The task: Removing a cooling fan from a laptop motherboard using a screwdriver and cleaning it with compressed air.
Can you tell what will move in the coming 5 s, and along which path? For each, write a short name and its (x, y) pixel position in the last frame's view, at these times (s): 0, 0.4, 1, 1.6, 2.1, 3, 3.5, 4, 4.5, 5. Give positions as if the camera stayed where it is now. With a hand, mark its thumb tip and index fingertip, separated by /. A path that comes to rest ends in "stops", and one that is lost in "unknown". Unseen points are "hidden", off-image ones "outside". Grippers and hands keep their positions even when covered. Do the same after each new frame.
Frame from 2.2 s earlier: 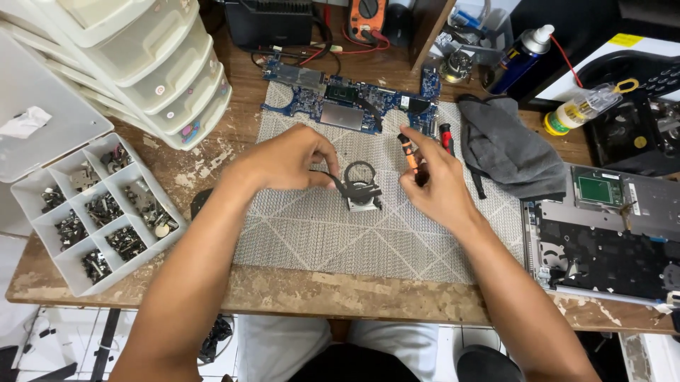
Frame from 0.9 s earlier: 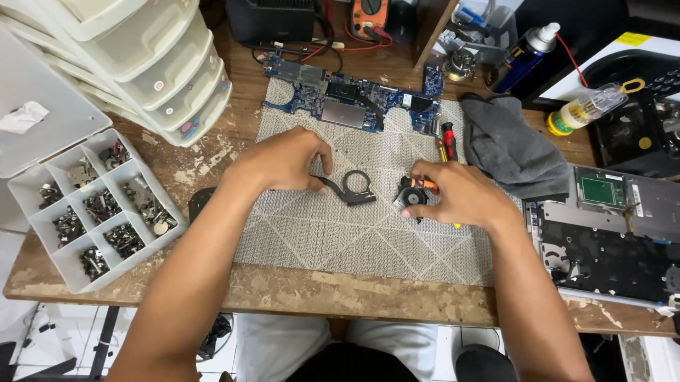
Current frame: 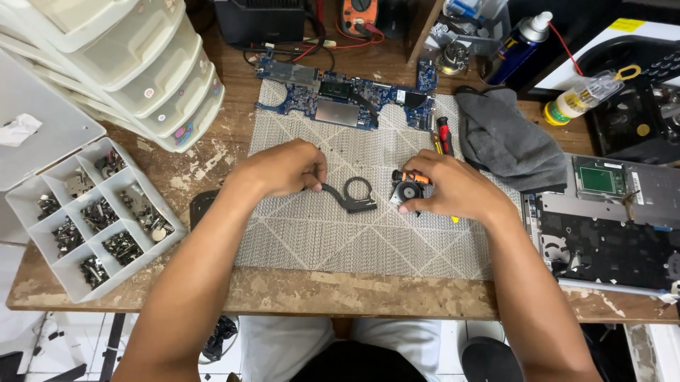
small silver and black cooling fan: (407, 192) (405, 192) (407, 186) (394, 164) (390, 163) (389, 164) (388, 161) (389, 157) stops
orange and black screwdriver: (413, 176) (411, 177) (418, 175) (440, 147) (444, 141) (449, 144) (431, 159) (431, 167) stops
black heat pipe assembly with fan housings: (328, 189) (331, 184) (285, 176) stops
left hand: (319, 187)/(318, 190) (318, 182)/(321, 185) (389, 195)/(396, 153) (385, 181)/(391, 144) (391, 188)/(392, 145) (391, 190)/(389, 149) (386, 188)/(386, 148) (381, 182)/(389, 144) (387, 176)/(382, 135) (386, 179)/(382, 139)
right hand: (404, 212)/(401, 177) (400, 212)/(399, 175) (404, 204)/(401, 170) (423, 156)/(416, 129) (434, 138)/(447, 144) (436, 142)/(439, 140) (418, 155)/(434, 109) (421, 162)/(411, 137) (403, 186)/(413, 173) (400, 187)/(393, 144)

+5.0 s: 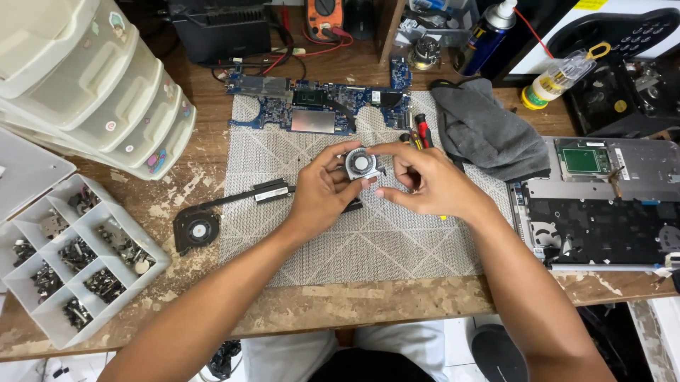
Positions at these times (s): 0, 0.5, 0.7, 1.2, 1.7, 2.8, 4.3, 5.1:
small silver and black cooling fan: (361, 163) (362, 163) (362, 163) (362, 163) (363, 164) (360, 167) (328, 138) (334, 145)
blue spray can with red straw: (486, 40) (486, 40) (486, 40) (486, 40) (486, 40) (450, 73) (429, 181) (432, 183)
left hand: (367, 186)/(359, 146) (368, 183)/(357, 143) (370, 184)/(359, 144) (366, 185)/(359, 146) (370, 184)/(360, 144) (363, 186)/(360, 147) (328, 148)/(318, 122) (337, 152)/(328, 129)
right hand: (382, 193)/(369, 151) (385, 191)/(398, 181) (385, 193)/(379, 171) (382, 196)/(368, 150) (444, 93)/(468, 85) (446, 73)/(462, 34) (436, 160)/(444, 121) (441, 167)/(450, 124)

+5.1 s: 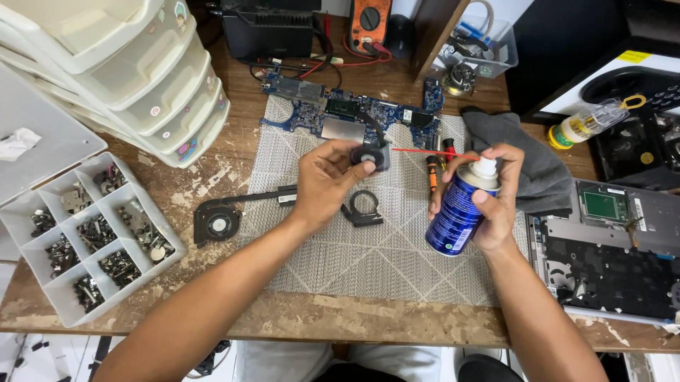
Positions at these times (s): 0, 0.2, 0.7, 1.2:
left hand: (371, 166)/(365, 143) (370, 168)/(369, 163) (368, 168)/(370, 160) (361, 178)/(374, 156)

